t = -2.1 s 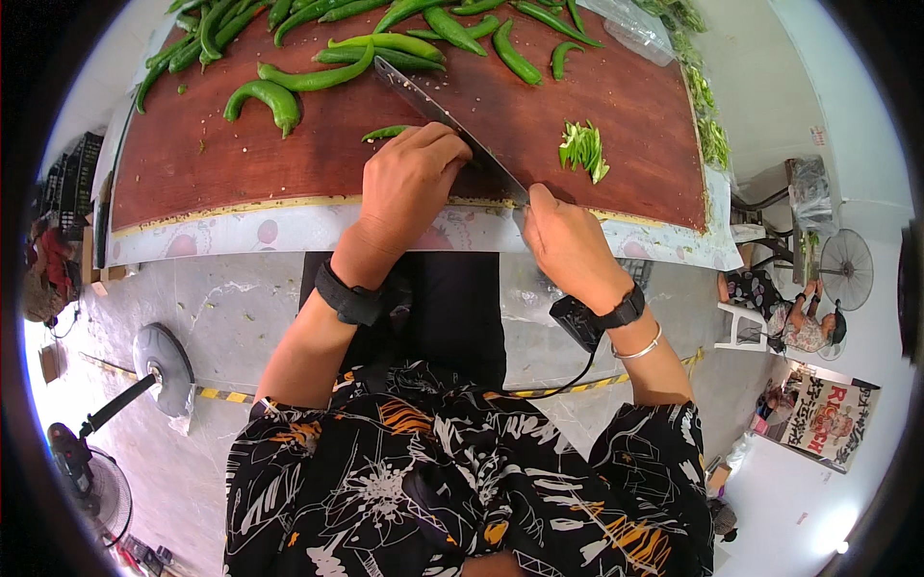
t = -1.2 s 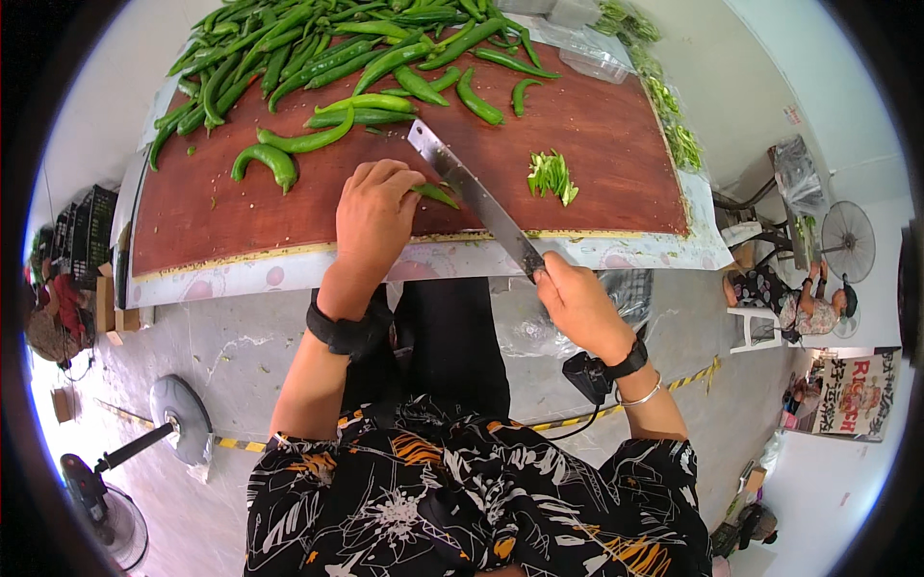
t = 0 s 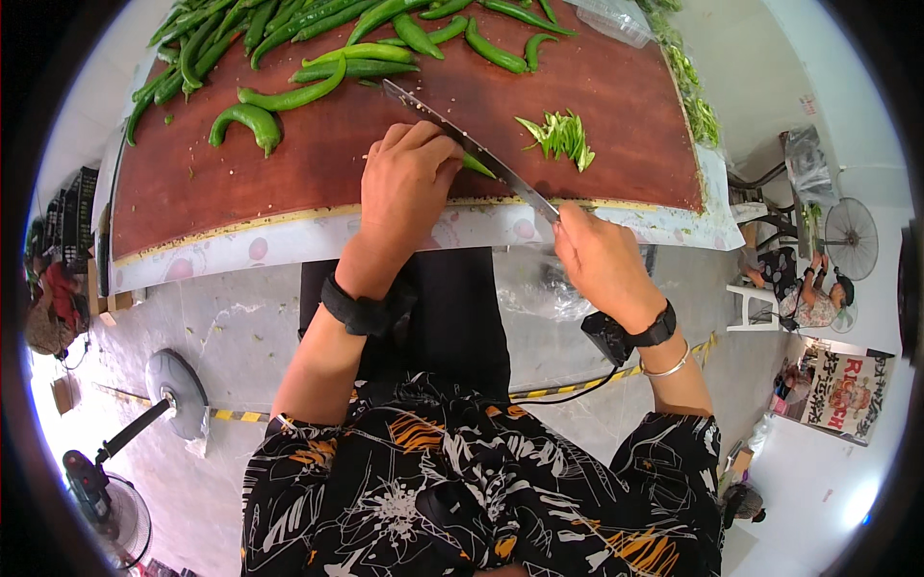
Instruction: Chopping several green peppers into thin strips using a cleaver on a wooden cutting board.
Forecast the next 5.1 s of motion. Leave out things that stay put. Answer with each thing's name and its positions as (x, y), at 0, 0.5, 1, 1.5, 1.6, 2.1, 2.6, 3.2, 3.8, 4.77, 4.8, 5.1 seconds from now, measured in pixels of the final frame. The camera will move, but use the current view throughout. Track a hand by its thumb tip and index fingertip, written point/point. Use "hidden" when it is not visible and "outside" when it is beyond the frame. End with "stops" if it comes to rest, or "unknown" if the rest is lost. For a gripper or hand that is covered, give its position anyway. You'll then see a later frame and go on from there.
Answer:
cleaver with blue handle: (488, 162) (484, 160) (472, 142) (466, 144) (461, 142) (459, 142) (461, 148) (450, 140) (458, 124) (441, 137) (442, 133) (443, 145)
green pepper piece: (456, 156) (459, 160) (458, 157) (467, 165) (465, 166) (464, 164) (463, 167) (455, 166) (457, 164) (436, 155) stops
left hand: (453, 163)/(455, 157) (451, 164)/(453, 158) (452, 163)/(454, 156) (455, 162)/(456, 156) (452, 164)/(453, 157) (450, 166)/(454, 154) (447, 167)/(450, 158) (445, 169)/(448, 161) (445, 169)/(449, 162) (423, 153)/(425, 147) (422, 154)/(425, 149) (422, 159)/(423, 156)
right hand: (556, 230)/(570, 229) (555, 231)/(566, 226) (542, 213)/(557, 211) (532, 213)/(547, 209) (529, 209)/(545, 205) (531, 214)/(545, 209) (530, 214)/(545, 210) (526, 210)/(539, 204) (517, 195)/(531, 191) (512, 198)/(525, 194) (513, 196)/(526, 193) (518, 208)/(532, 205)

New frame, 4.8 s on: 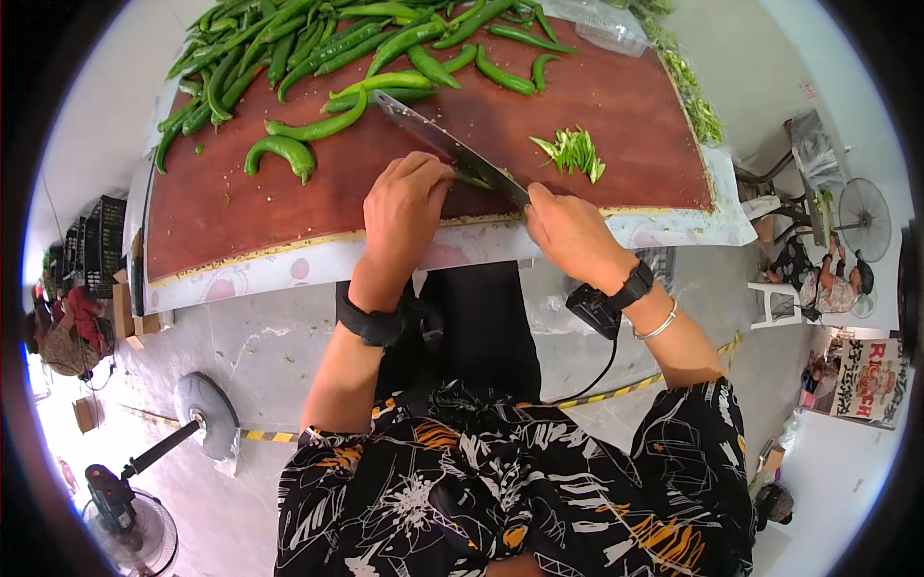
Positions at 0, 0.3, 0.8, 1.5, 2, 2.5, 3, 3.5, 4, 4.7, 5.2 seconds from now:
cleaver with blue handle: (463, 157) (465, 168) (457, 162) (445, 161) (508, 163) (551, 183) (541, 212) (540, 174) (476, 180) (475, 186) (458, 169)
bunch of thin pepper strips: (491, 171) (491, 171) (491, 171) (491, 171) (491, 171) (566, 156) (556, 153) stops
left hand: (448, 178)/(450, 173) (448, 183)/(448, 180) (448, 183)/(451, 178) (446, 184)/(449, 179) (445, 184)/(445, 179) (444, 186)/(445, 181) (440, 187)/(441, 180) (457, 193)/(459, 185) (456, 195)/(459, 188) (447, 193)/(450, 183) (448, 192)/(450, 188)
right hand: (533, 213)/(545, 209) (539, 224)/(551, 220) (532, 212)/(541, 209) (521, 213)/(529, 205) (569, 227)/(584, 228) (596, 249)/(606, 248) (588, 278)/(597, 278) (584, 249)/(595, 253) (543, 233)/(558, 228) (546, 237)/(560, 231) (529, 218)/(540, 213)

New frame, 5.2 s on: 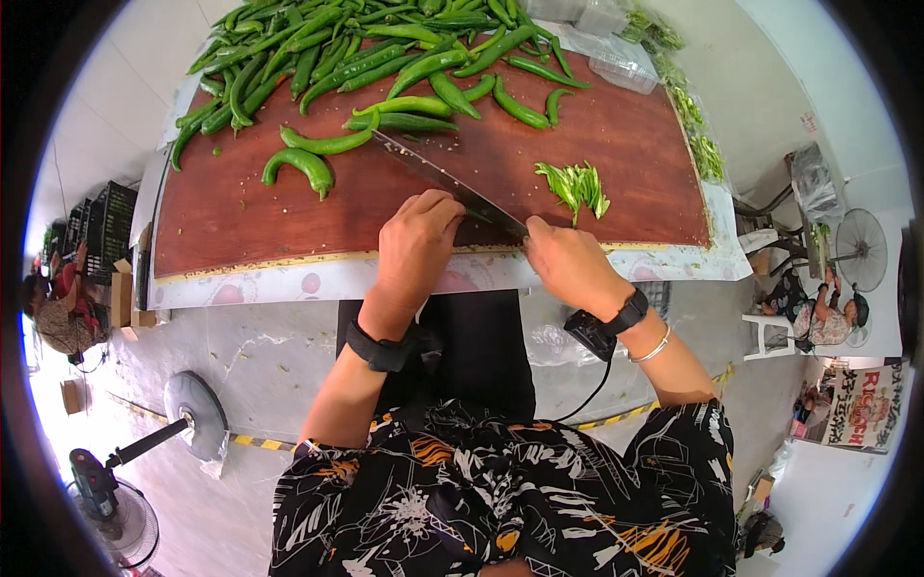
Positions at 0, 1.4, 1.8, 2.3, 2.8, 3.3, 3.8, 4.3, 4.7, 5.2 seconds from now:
cleaver with blue handle: (466, 195) (466, 201) (469, 201) (464, 187) (459, 200) (454, 191) (460, 199) (474, 172) (485, 178) (461, 208)
green pepper piece: (471, 216) (469, 213) (470, 215) (468, 214) (459, 213) (458, 212) (457, 212) (456, 211) (445, 205) hidden
left hand: (456, 217)/(459, 213) (452, 218)/(456, 211) (455, 217)/(458, 214) (453, 216)/(458, 208) (442, 215)/(447, 206) (442, 212)/(448, 204) (443, 212)/(446, 206) (443, 211)/(448, 205) (419, 196)/(424, 185) (398, 205)/(403, 193)
right hand: (532, 246)/(543, 242) (537, 253)/(548, 249) (539, 256)/(549, 253) (529, 244)/(542, 238) (527, 256)/(540, 250) (518, 244)/(529, 238) (524, 256)/(538, 250) (528, 237)/(542, 233) (536, 244)/(550, 246) (521, 267)/(538, 265)

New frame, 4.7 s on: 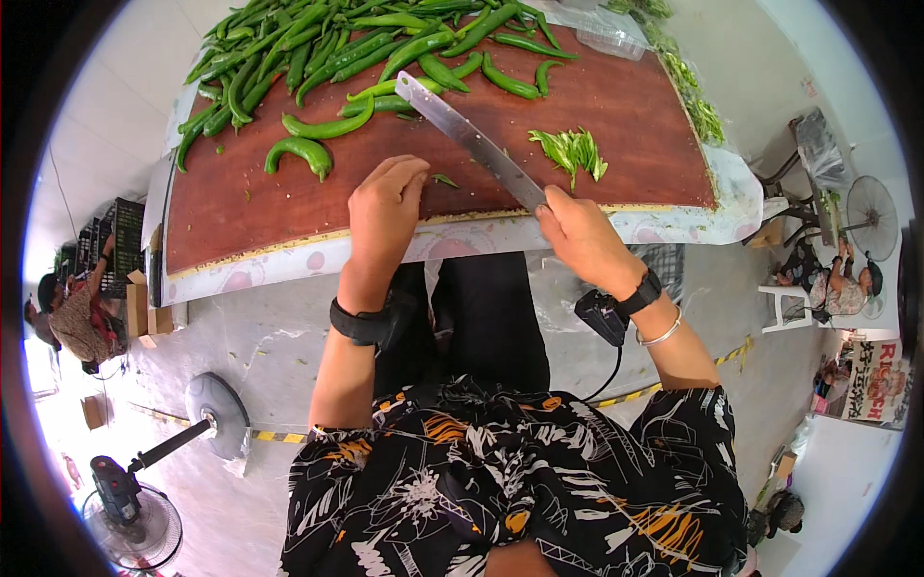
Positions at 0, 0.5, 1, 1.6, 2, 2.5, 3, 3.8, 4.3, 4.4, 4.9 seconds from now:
cleaver with blue handle: (482, 151) (462, 183) (556, 155) (544, 182) (583, 163) (568, 156) (550, 159) (504, 200) (503, 200) (503, 200) (486, 190)
long curved light green pepper: (332, 128) (332, 128) (332, 128) (332, 128) (332, 128) (344, 134) (388, 152) (406, 198) (403, 199) stops
left hand: (419, 173)/(423, 163) (398, 183)/(403, 171) (409, 185)/(414, 172) (378, 200)/(383, 181) (304, 176)/(306, 154) (335, 143)/(342, 120) (399, 164)/(393, 148) (394, 203)/(394, 189) (391, 203)/(390, 190) (390, 201)/(390, 190) (393, 207)/(394, 196)
right hand: (538, 213)/(552, 214) (525, 237)/(542, 233) (596, 219)/(608, 223) (594, 245)/(607, 248) (617, 229)/(623, 233) (604, 232)/(613, 239) (591, 242)/(602, 249) (578, 263)/(589, 259) (580, 260)/(592, 259) (582, 261)/(595, 257) (561, 245)/(571, 241)

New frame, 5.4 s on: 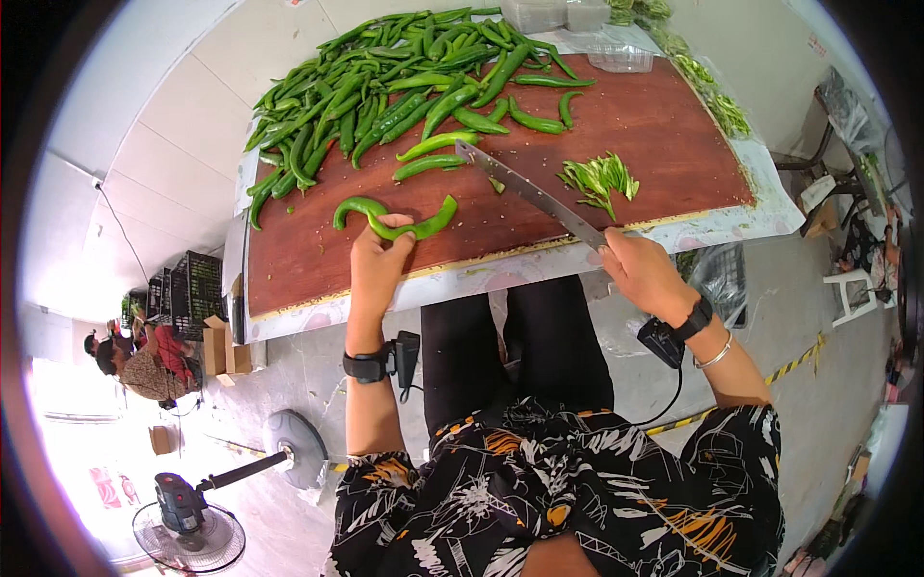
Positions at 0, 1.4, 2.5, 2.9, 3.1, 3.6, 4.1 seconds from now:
cleaver with blue handle: (541, 201) (595, 194) (676, 212) (802, 278) (823, 315) (727, 240) (608, 189)
long curved light green pepper: (417, 231) (462, 190) (517, 203) (517, 203) (517, 203) (517, 203) (457, 216)
pepper stem end: (497, 183) (486, 190) (497, 190) (733, 317) (748, 264) hidden hidden
left hand: (407, 235)/(406, 222) (462, 207)/(462, 180) (499, 193)/(501, 181) (708, 331)/(734, 316) (715, 301)/(752, 273) (468, 215)/(465, 177) (459, 219)/(471, 200)
right hand: (601, 253)/(615, 252) (633, 269)/(643, 275) (679, 289)/(677, 304) (770, 332)/(760, 338) (784, 356)/(774, 358) (711, 299)/(702, 308) (634, 262)/(638, 274)

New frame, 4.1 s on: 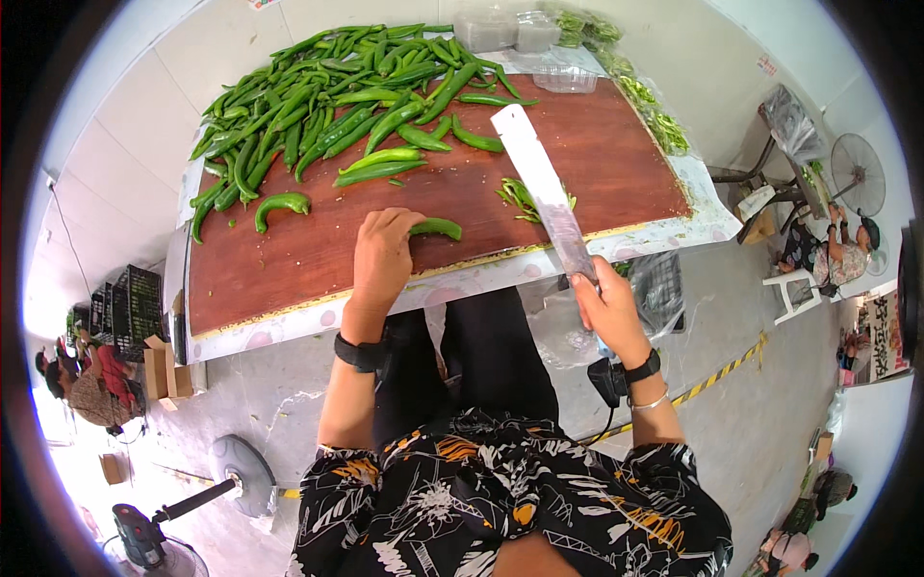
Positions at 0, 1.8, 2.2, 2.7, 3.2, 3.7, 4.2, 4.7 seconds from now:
cleaver with blue handle: (553, 206) (497, 280) (497, 280) (497, 280) (494, 279) (491, 277) stops
long curved light green pepper: (414, 228) (484, 200) (480, 200) (476, 200) (471, 203) stops
left hand: (405, 234)/(417, 215) (418, 242)/(443, 215) stops
right hand: (577, 276)/(582, 287) (521, 336)/(521, 348) (521, 334)/(526, 349) (520, 333)/(526, 348) (517, 332)/(517, 345) (513, 328)/(516, 343) (510, 325)/(516, 340) (506, 324)/(512, 339)

